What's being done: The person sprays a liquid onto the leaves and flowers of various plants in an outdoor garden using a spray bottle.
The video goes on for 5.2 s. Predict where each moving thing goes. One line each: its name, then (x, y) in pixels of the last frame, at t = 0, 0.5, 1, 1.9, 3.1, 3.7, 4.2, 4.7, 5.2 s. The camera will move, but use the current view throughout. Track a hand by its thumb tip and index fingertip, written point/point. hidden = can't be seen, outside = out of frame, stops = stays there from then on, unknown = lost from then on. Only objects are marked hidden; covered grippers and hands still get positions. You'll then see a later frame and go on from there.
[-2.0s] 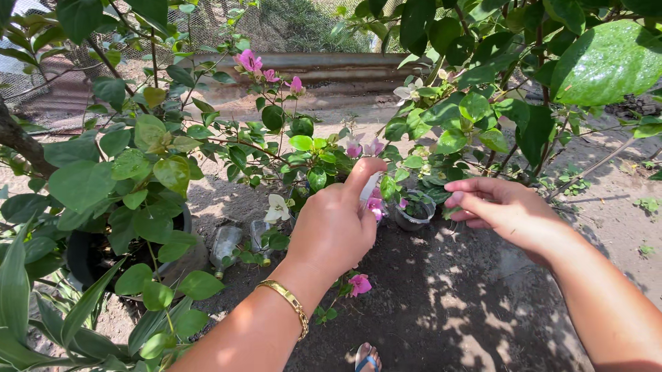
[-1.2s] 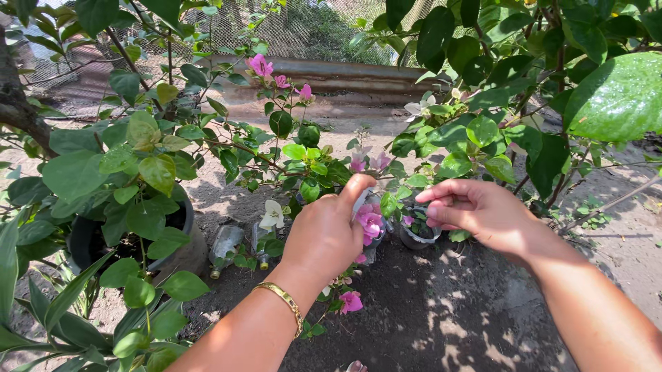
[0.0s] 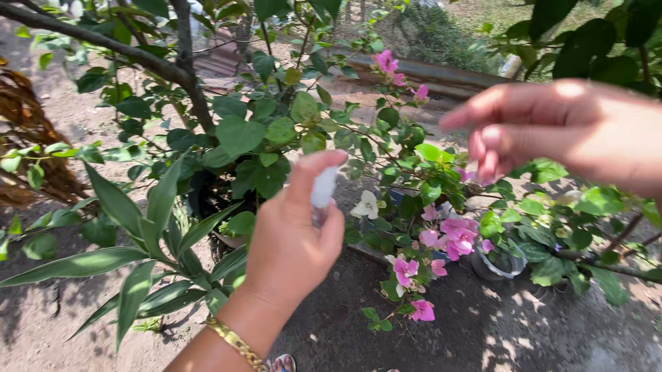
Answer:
small clear spray bottle with pink label: (320, 205) (212, 176) (216, 154) (210, 186) hidden (248, 248) (226, 191) (191, 173) (191, 178)
left hand: (330, 205)/(333, 155) (221, 177)/(213, 123) (220, 159)/(219, 104) (228, 149)/(188, 94) (247, 167)/(266, 221) (239, 152)/(258, 210) (224, 105)/(241, 165) (202, 91)/(219, 127) (199, 99)/(210, 149)
right hand: (481, 139)/(449, 114) (370, 178)/(347, 164) (337, 164)/(318, 155) (303, 214)/(285, 186) (250, 157)/(209, 221) (250, 139)/(206, 209) (230, 92)/(195, 160) (204, 80)/(182, 142) (207, 89)/(183, 152)

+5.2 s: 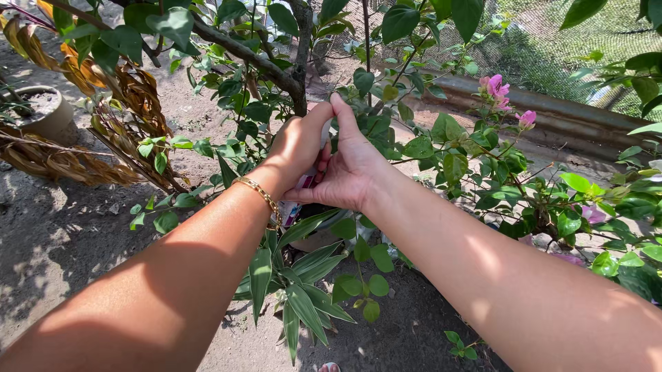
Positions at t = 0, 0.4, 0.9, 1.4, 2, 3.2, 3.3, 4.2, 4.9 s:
small clear spray bottle with pink label: (307, 176) (307, 195) (311, 229) (316, 244) (322, 292) (337, 287) (337, 282) (339, 250) (346, 218)
left hand: (329, 105)/(327, 151) (330, 128)/(324, 177) (327, 161)/(323, 210) (340, 175)/(333, 221) (362, 201)/(356, 244) (376, 190)/(371, 234) (377, 183)/(369, 232) (381, 153)/(373, 204) (378, 130)/(369, 182)
right hand: (338, 97)/(300, 152) (340, 116)/(301, 171) (338, 149)/(287, 195) (345, 162)/(305, 207) (370, 186)/(317, 230) (381, 178)/(330, 221) (386, 172)/(331, 218) (389, 138)/(331, 189) (387, 116)/(329, 168)

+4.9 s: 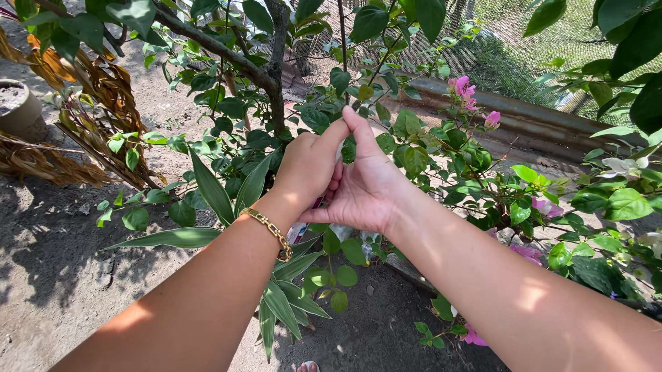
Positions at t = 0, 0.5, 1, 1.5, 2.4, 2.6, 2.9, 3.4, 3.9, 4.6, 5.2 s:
small clear spray bottle with pink label: (312, 210) (328, 198) hidden hidden hidden hidden hidden hidden hidden (299, 291) (304, 315)
left hand: (343, 124)/(336, 175) (360, 121)/(347, 169) (380, 144)/(362, 184) (392, 152)/(371, 190) (453, 154)/(422, 192) (460, 153)/(428, 191) (440, 152)/(413, 195) (360, 159)/(357, 210) (330, 148)/(328, 193) (355, 195)/(341, 240) (352, 219)/(346, 258)
right hand: (352, 110)/(298, 162) (371, 106)/(308, 156) (378, 128)/(316, 164) (392, 134)/(323, 164) (463, 133)/(372, 164) (471, 130)/(377, 164) (457, 131)/(367, 173) (366, 141)/(306, 197) (331, 131)/(290, 183) (363, 181)/(302, 222) (359, 211)/(305, 247)

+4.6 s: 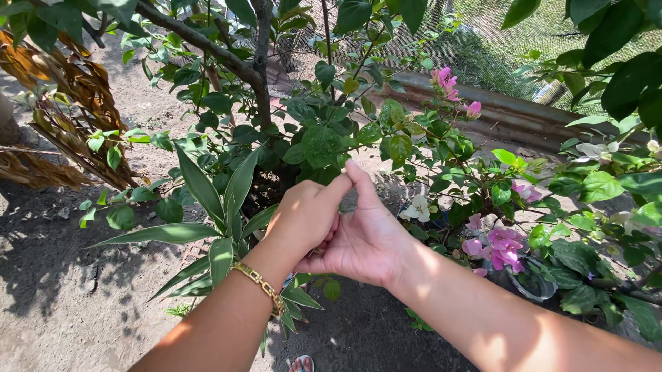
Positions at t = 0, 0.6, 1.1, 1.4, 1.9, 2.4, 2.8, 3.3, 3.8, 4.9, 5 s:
small clear spray bottle with pink label: (293, 275) (299, 298) (435, 209) (567, 169) (561, 235) (551, 244) (547, 243) (522, 231) (493, 216) (561, 357) (550, 371)
left hand: (344, 178)/(332, 224) (342, 201)/(337, 241) (416, 133)/(418, 137) (432, 103)/(442, 143) (475, 131)/(473, 175) (442, 131)/(439, 173) (397, 130)/(401, 171) (409, 154)/(397, 185) (331, 101)/(332, 131) (445, 184)/(429, 207) (445, 187)/(428, 209)
right hand: (351, 164)/(292, 208) (348, 194)/(296, 232) (415, 235)/(447, 146) (554, 157)/(564, 119) (532, 209)/(590, 131) (518, 196)/(566, 153) (523, 194)/(580, 148) (497, 188)/(547, 127) (476, 176)/(506, 119) (544, 313)/(581, 279) (534, 321)/(567, 288)

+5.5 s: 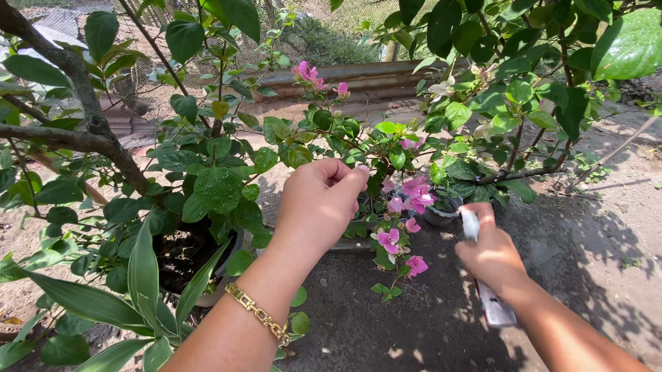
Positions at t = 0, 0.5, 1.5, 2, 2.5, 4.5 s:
small clear spray bottle with pink label: (486, 272) (550, 172) (622, 144) (537, 100) (605, 60) hidden
left hand: (363, 170)/(358, 195) (376, 172)/(369, 195) (398, 159)/(387, 178) (546, 154)/(523, 63) (643, 66)/outside unknown
right hand: (461, 242)/(471, 208) (540, 143)/(582, 98) (613, 110)/(646, 63) (539, 78)/(582, 13) (567, 144)/(552, 131) (591, 95)/(572, 96)

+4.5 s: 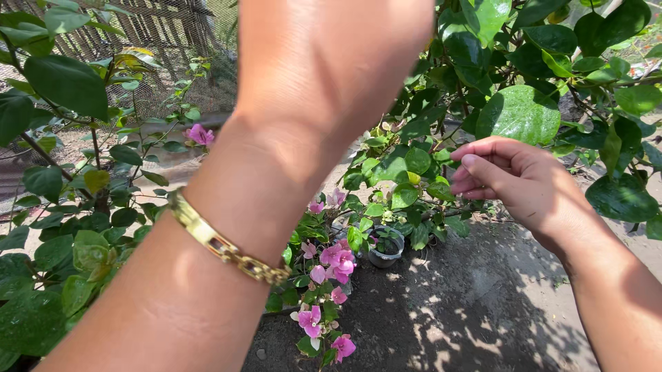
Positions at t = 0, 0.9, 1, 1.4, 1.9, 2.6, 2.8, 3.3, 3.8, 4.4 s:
small clear spray bottle with pink label: hidden (502, 42) (518, 51) (533, 73) (542, 92) (486, 128) (509, 103) (544, 83) (612, 78) (557, 78)
right hand: (470, 160)/(457, 158) (540, 163)/(520, 160) (545, 162)/(524, 158) (547, 165)/(526, 162) (552, 164)/(531, 161) (564, 159)/(543, 156) (573, 161)/(549, 159) outside outside outside

